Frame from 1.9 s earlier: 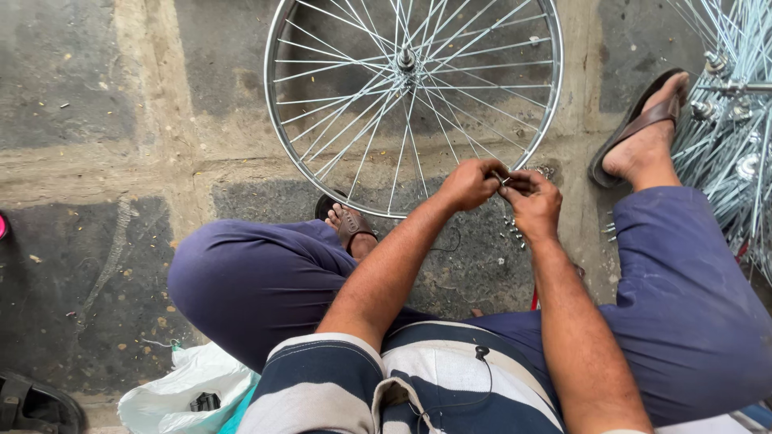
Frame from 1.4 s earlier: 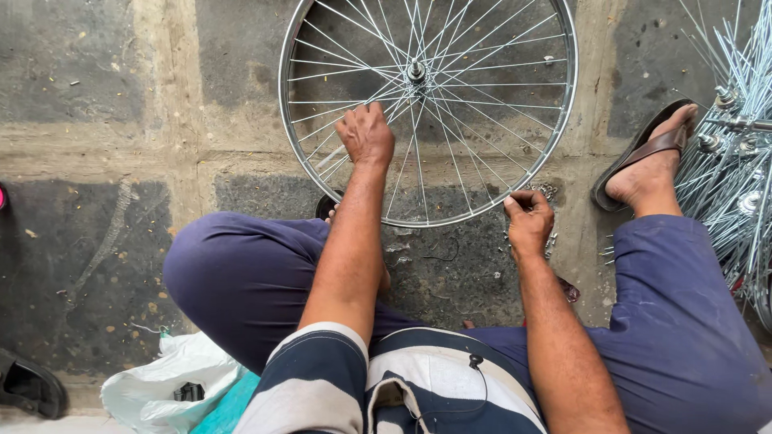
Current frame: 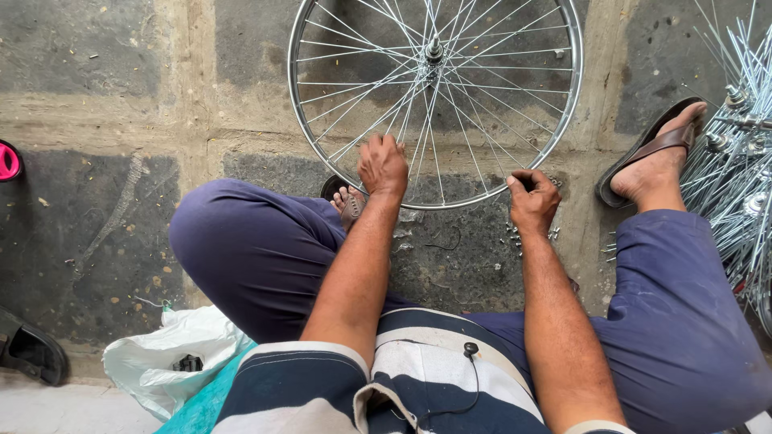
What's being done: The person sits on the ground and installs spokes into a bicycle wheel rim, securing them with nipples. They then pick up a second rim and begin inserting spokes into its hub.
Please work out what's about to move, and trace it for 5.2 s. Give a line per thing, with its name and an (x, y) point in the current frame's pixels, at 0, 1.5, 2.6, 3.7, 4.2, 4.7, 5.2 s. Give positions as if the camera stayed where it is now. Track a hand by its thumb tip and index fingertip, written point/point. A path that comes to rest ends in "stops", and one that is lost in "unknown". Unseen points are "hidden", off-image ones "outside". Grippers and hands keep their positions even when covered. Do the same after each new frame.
silver spoked bicycle wheel: (434, 58) (425, 74) (422, 67) (417, 68) (425, 54) (429, 64) (435, 71)
left hand: (401, 143)/(393, 146) (488, 174)/(479, 170) (487, 184)/(471, 166) (489, 185)/(478, 164) (483, 172)/(475, 179) (495, 187)/(502, 192) (495, 198)/(490, 200)
right hand: (511, 179)/(514, 174) (492, 197)/(507, 195) (543, 212)/(548, 210) (560, 225)/(566, 227) (556, 224)/(561, 227) (536, 197)/(526, 201) (519, 197)/(515, 199)

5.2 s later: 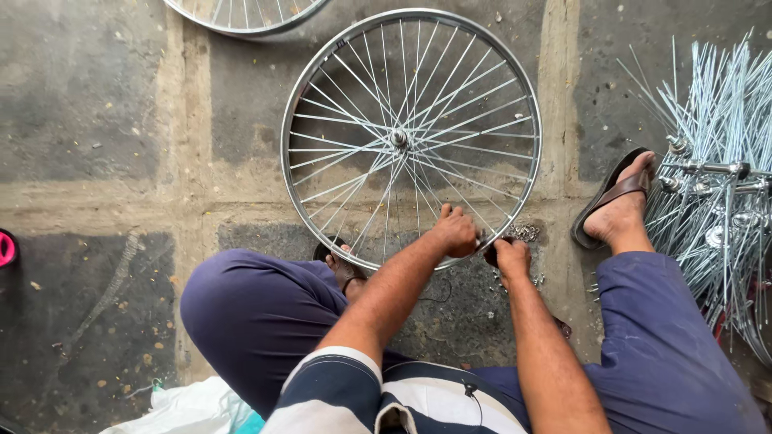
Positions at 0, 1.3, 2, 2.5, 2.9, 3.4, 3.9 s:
left hand: (472, 243)/(469, 245) (471, 253)/(467, 253) (478, 258)/(484, 253) (472, 230)/(457, 226) (467, 232)/(458, 230) (471, 227)/(461, 222) (470, 228)/(462, 224)
right hand: (495, 241)/(492, 243) (487, 249)/(486, 251) (484, 262)/(486, 258) (492, 247)/(496, 244) (488, 250)/(491, 245) (479, 250)/(492, 247) (475, 247)/(482, 245)

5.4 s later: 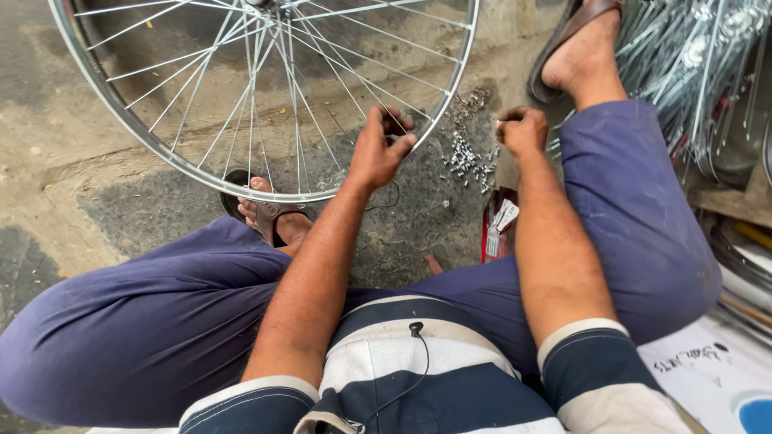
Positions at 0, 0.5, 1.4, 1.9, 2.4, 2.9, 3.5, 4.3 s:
silver spoked bicycle wheel: (265, 17) (264, 22) (294, 42) (294, 52) (294, 48) (284, 42) (287, 32) (288, 37)
left hand: (415, 135)/(399, 114) (415, 142)/(393, 127) (415, 147)/(389, 143) (430, 178)/(436, 164) (424, 169)/(426, 155) (428, 174)/(434, 160) (327, 78)/(320, 77) (352, 152)/(315, 121)
right hand: (499, 122)/(499, 117) (496, 151)/(503, 146) (479, 155)/(477, 152) (450, 169)/(447, 168) (433, 175)/(433, 165) (436, 169)/(437, 161) (449, 150)/(455, 146) (446, 138)/(452, 133)

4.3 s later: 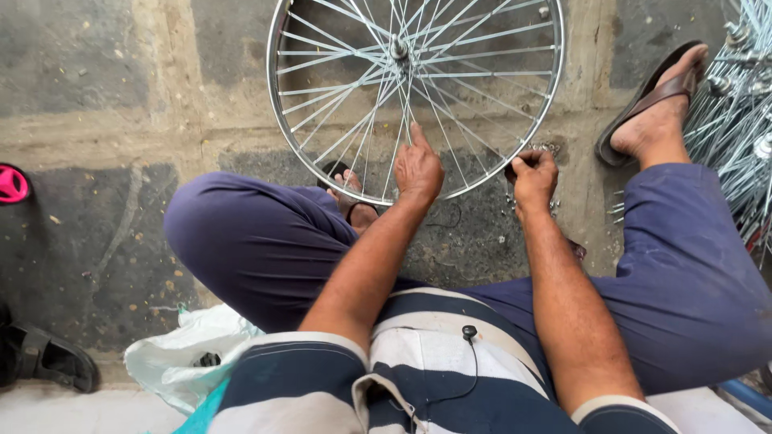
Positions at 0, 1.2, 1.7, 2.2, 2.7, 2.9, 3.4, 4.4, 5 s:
silver spoked bicycle wheel: (408, 58) (389, 64) (389, 64) (387, 61) (384, 61) (386, 58) (380, 63) (411, 39) (416, 47)
left hand: (433, 154)/(411, 123) (470, 162)/(460, 160) (473, 169)/(466, 157) (474, 172)/(457, 156) (476, 167)/(460, 149) (476, 165)/(461, 146) (476, 169)/(457, 151) (513, 155)/(518, 142) (507, 146)/(511, 136)
right hand: (516, 159)/(522, 155) (476, 180)/(494, 175) (474, 178)/(483, 177) (533, 168)/(537, 165) (536, 171)/(536, 170) (535, 176)/(536, 170) (563, 201)/(563, 198) (525, 148)/(522, 150) (515, 153)/(516, 146)

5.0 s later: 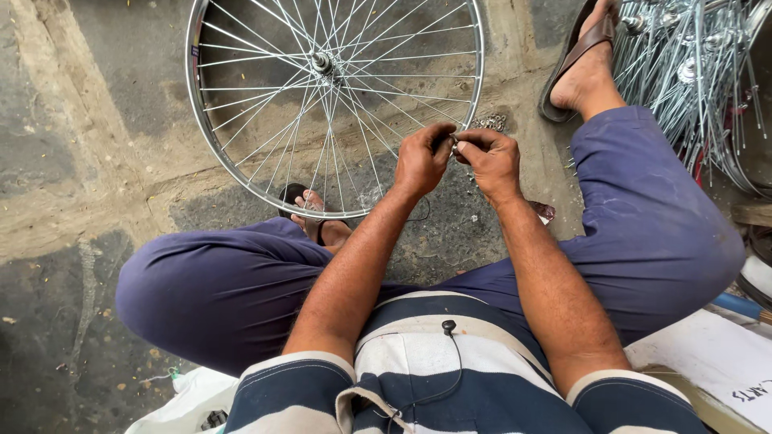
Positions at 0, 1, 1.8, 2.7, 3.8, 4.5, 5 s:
silver spoked bicycle wheel: (328, 70) (308, 79) (294, 89) (312, 69) (304, 79) (296, 54) (279, 83)
left hand: (450, 139)/(450, 128) (408, 161)/(399, 164) (418, 154)/(409, 150) (429, 159)/(412, 146) (425, 167)/(407, 152) (420, 150)/(400, 133) (351, 123)/(341, 123)
right hand: (460, 143)/(459, 136) (461, 138)/(465, 134) (434, 173)/(443, 167) (430, 173)/(432, 166) (425, 180)/(426, 172) (429, 213)/(433, 195) (433, 199)/(434, 162)

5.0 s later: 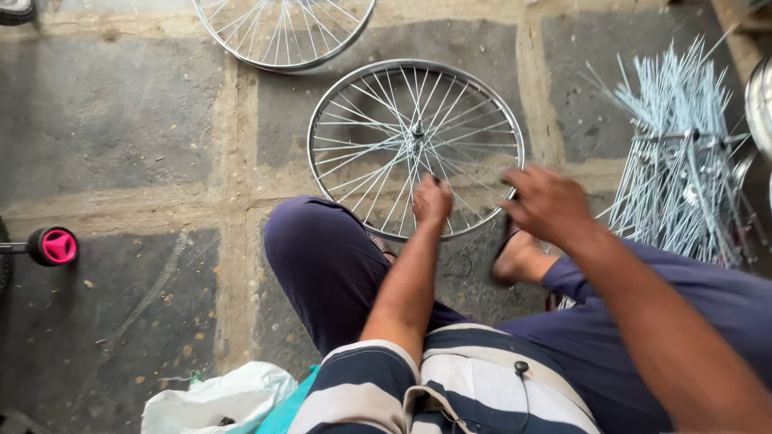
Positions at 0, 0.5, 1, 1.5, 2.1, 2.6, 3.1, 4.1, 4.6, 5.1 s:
silver spoked bicycle wheel: (416, 142) (446, 144) (506, 75) (541, 36) stops
silver spoked bicycle wheel: (285, 14) (285, 14) (285, 14) (364, 14) outside outside outside outside stops
bare chrome wheel rim: (762, 106) (762, 106) (762, 106) (762, 106) (762, 106) (762, 106) (762, 106) (762, 106) (762, 106) outside
left hand: (444, 183)/(436, 184) (382, 122)/(378, 121) (356, 103)/(337, 96) (364, 83)/(356, 64) outside (543, 74)/(541, 66) (511, 72)/(499, 44) (448, 155)/(455, 137) unknown
right hand: (504, 208)/(508, 187) (452, 249)/(451, 245) (505, 136)/(504, 134) (584, 183)/(572, 168) (564, 112)/(560, 125) (526, 113)/(525, 121) (576, 102)/(563, 108) (543, 141)/(546, 137) outside (736, 188)/(746, 198)

